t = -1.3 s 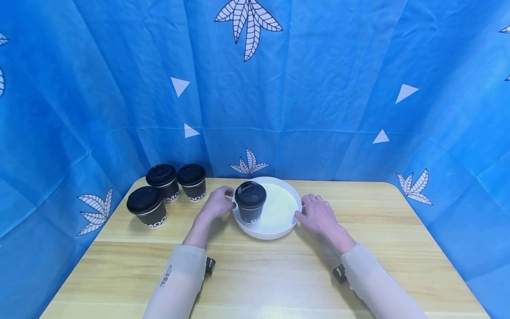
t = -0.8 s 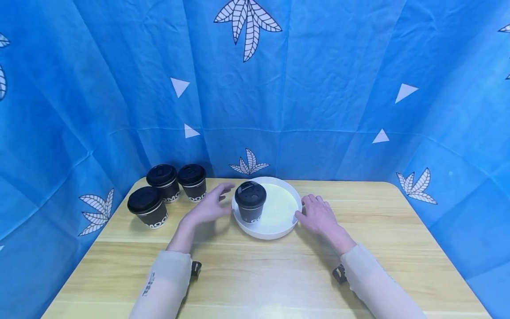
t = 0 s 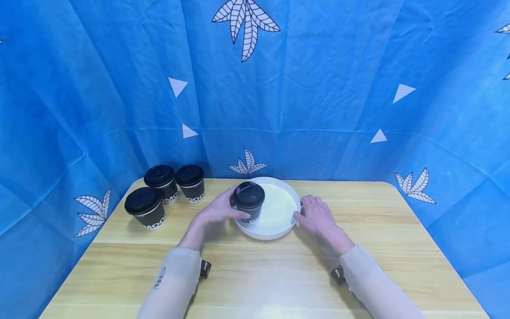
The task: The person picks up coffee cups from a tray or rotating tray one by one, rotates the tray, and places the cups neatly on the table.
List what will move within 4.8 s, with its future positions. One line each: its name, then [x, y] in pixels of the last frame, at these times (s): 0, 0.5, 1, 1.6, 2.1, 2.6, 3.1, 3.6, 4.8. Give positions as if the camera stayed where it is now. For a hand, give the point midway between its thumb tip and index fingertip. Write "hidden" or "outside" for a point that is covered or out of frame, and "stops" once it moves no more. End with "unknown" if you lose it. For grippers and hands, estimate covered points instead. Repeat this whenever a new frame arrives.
black lidded coffee cup: [249, 202] [249, 202] [249, 200] [237, 194] [220, 194] [203, 197] [187, 199] [183, 203] hidden
left hand: [244, 200] [246, 202] [244, 200] [234, 194] [217, 194] [198, 198] [185, 201] [180, 205] unknown

